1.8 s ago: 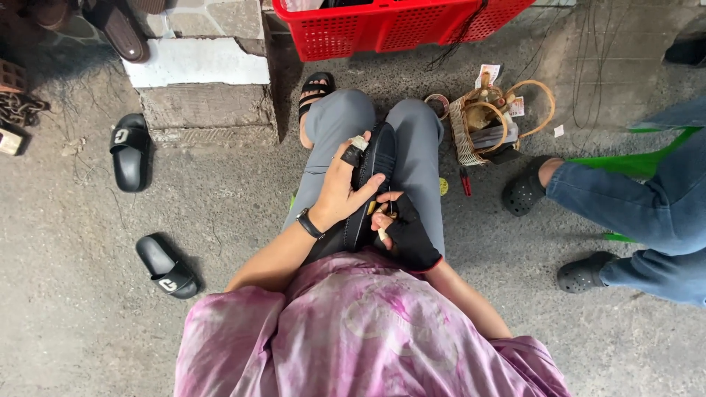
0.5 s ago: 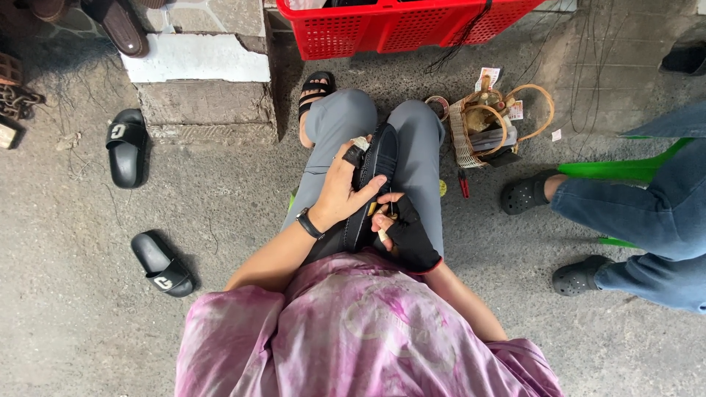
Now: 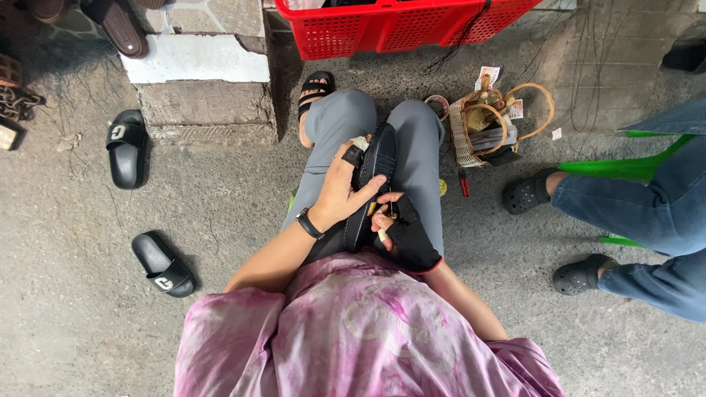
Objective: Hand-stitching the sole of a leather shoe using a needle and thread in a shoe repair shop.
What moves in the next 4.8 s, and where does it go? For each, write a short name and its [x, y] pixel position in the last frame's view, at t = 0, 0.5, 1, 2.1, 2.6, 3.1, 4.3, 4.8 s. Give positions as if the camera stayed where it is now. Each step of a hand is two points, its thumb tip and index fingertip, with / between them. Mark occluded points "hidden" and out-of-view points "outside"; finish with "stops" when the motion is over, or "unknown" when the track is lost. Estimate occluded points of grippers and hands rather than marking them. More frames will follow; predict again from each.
black leather sandal: [372, 185] [373, 185] [367, 196] [349, 171] [389, 160] [388, 161] [368, 164] [372, 170]
wooden-handled stitching awl: [392, 212] [392, 212] [421, 207] [413, 136] [413, 123] [412, 121] [398, 129] [516, 19]
brown leather sandal: [119, 24] [119, 24] [119, 24] [119, 24] [119, 24] [131, 41] hidden outside
brown leather sandal: [46, 7] [46, 7] [46, 7] [46, 7] [46, 7] [46, 7] hidden outside
left hand: [385, 175]/[370, 138] [384, 174]/[370, 137] [376, 172]/[361, 147] [344, 173]/[323, 136] [171, 54]/[155, 52] [124, 41]/[131, 59] unknown
right hand: [377, 214]/[378, 202] [377, 214]/[378, 201] [406, 210]/[409, 192] [388, 126]/[394, 117] [396, 125]/[400, 115] [391, 125]/[397, 118] [377, 131]/[383, 115] [504, 15]/[520, 11]

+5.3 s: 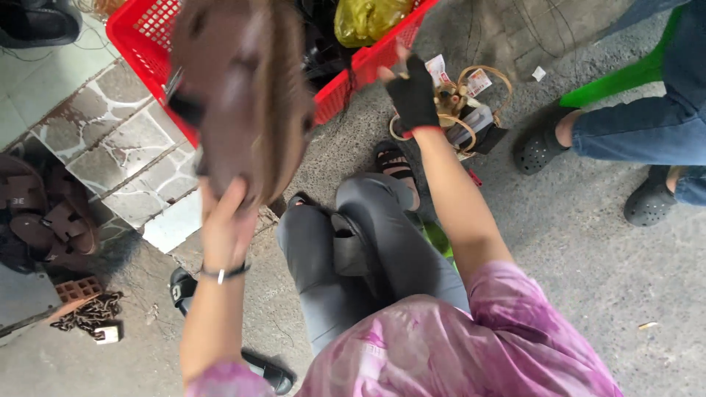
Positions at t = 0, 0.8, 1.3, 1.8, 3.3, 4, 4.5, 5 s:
wooden-handled stitching awl: hidden hidden hidden [395, 116] hidden [393, 133] hidden hidden
brown leather sandal: [221, 94] [570, 35] [515, 51] outside stops
brown leather sandal: [281, 105] [559, 58] [490, 43] [461, 20] stops
black thread bundle: [351, 75] [351, 75] [351, 75] [360, 83] [351, 93] [355, 95] [368, 65] [381, 35]
left hand: [242, 184]/[218, 154] [526, 97]/[510, 53] [361, 104]/[337, 99] [375, 93]/[369, 77] [375, 130]/[357, 84] [319, 89]/[328, 74] [326, 199]/[309, 200] [327, 207]/[309, 206]
right hand: [382, 75]/[391, 49] [545, 70]/[508, 71] [509, 52]/[501, 46] [386, 121]/[388, 122] [375, 89]/[377, 94] [386, 120]/[381, 128] [431, 68]/[431, 78] [437, 48]/[445, 57]

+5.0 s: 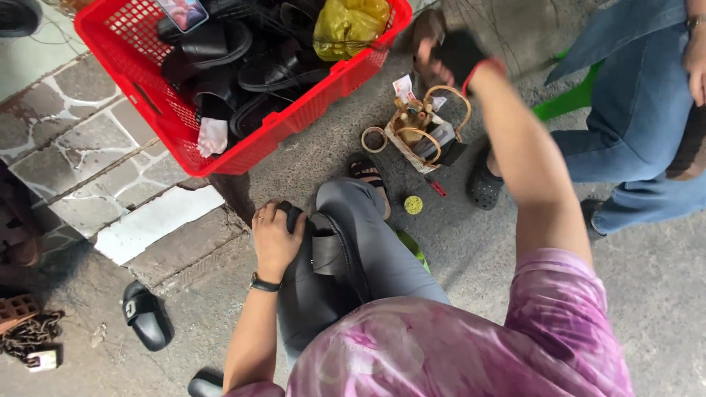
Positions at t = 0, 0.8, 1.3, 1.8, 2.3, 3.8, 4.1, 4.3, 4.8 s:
right hand: [409, 72]/[416, 80] [424, 30]/outside [378, 21]/outside [366, 105]/[372, 60] [408, 38]/outside unknown

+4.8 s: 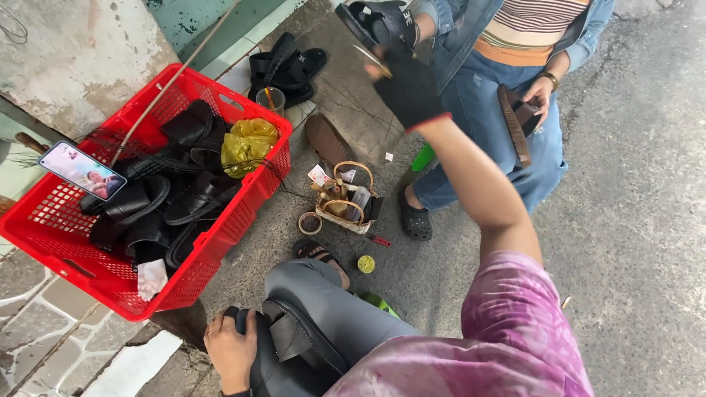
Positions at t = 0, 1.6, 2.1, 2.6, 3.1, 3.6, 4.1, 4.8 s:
wooden-handled stitching awl: [381, 68] hidden hidden hidden [410, 92] [348, 219] [368, 202] [277, 168]
left hand: [252, 313]/[234, 322] [253, 311]/[235, 318] [252, 313]/[234, 321] [254, 314]/[237, 321] [252, 313]/[236, 321] [252, 311]/[234, 317] [251, 313]/[232, 324] [256, 302]/[242, 303]
right hand: [370, 71]/[379, 55] [394, 34]/[390, 25] unknown

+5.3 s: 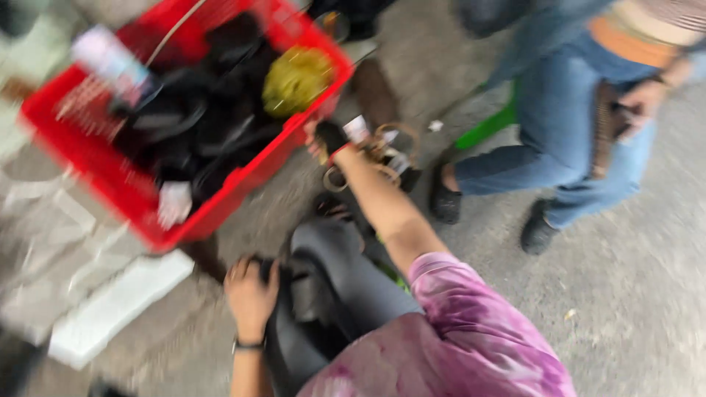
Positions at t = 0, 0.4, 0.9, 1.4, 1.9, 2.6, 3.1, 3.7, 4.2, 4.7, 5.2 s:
black leather sandal: [312, 302] [312, 302] [312, 302] [312, 302] [312, 302] [329, 319] [328, 316] [327, 314] [329, 318] [326, 322] [318, 310]
wooden-handled stitching awl: [326, 75] [323, 41] [319, 114] [316, 177] [343, 261] [350, 299] [347, 293] [345, 290] [345, 297] [344, 307] [344, 308]
left hand: [276, 262]/[260, 268] [271, 265]/[257, 256] [270, 264]/[254, 261] [272, 263]/[253, 259] [276, 269]/[258, 270] [335, 312]/[318, 296] [326, 311]/[309, 292] [345, 334]/[313, 282] [339, 326]/[314, 294] [349, 344]/[322, 318] [344, 342]/[324, 326]
right hand: [308, 128]/[307, 136] [319, 41]/[326, 18] [326, 73]/[327, 42] [313, 185]/[305, 170] [335, 266]/[330, 251] [344, 309]/[335, 295] [338, 301]/[333, 291] [337, 296]/[332, 287] [339, 307]/[333, 291] [340, 315]/[332, 301] [338, 315]/[332, 306]

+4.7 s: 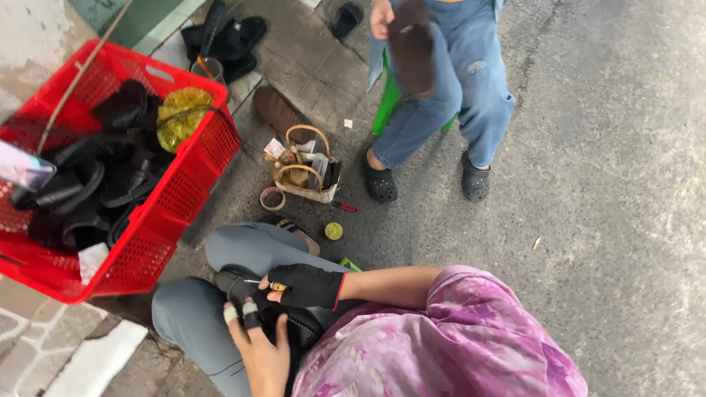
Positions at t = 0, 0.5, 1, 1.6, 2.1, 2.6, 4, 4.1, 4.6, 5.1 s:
black leather sandal: [263, 309] [260, 306] [281, 299] [278, 292] [265, 302] [264, 310] stops
wooden-handled stitching awl: [275, 287] [273, 287] [289, 278] [284, 285] [280, 291] [284, 309] [253, 279] [254, 281] [238, 290] [247, 284]
left hand: [284, 317]/[248, 300] [286, 322]/[264, 315] [184, 341]/[180, 354] [288, 320]/[221, 270] [260, 320]/[204, 283] [264, 345]/[208, 293] [238, 324]/[197, 298] [235, 330]/[194, 305] [236, 329]/[195, 308] [232, 323]/[195, 299]
right hand: [272, 295]/[261, 285] [267, 294]/[261, 289] [279, 292]/[267, 283] [287, 260]/[265, 258] [284, 290]/[275, 292] [285, 310]/[278, 318] [269, 279]/[232, 288] [268, 277]/[234, 291] [247, 292]/[220, 300] [258, 280]/[228, 293]

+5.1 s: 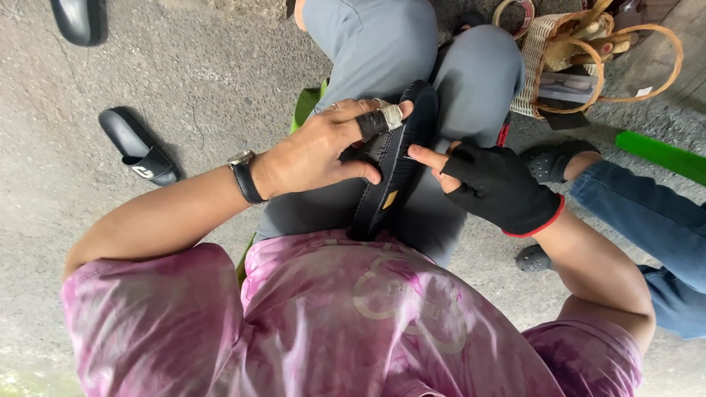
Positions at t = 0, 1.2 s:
wooden-handled stitching awl: [432, 164] [415, 148]
left hand: [382, 183]/[399, 112] [377, 191]/[386, 132]
right hand: [438, 173]/[414, 145] [414, 160]/[383, 146]

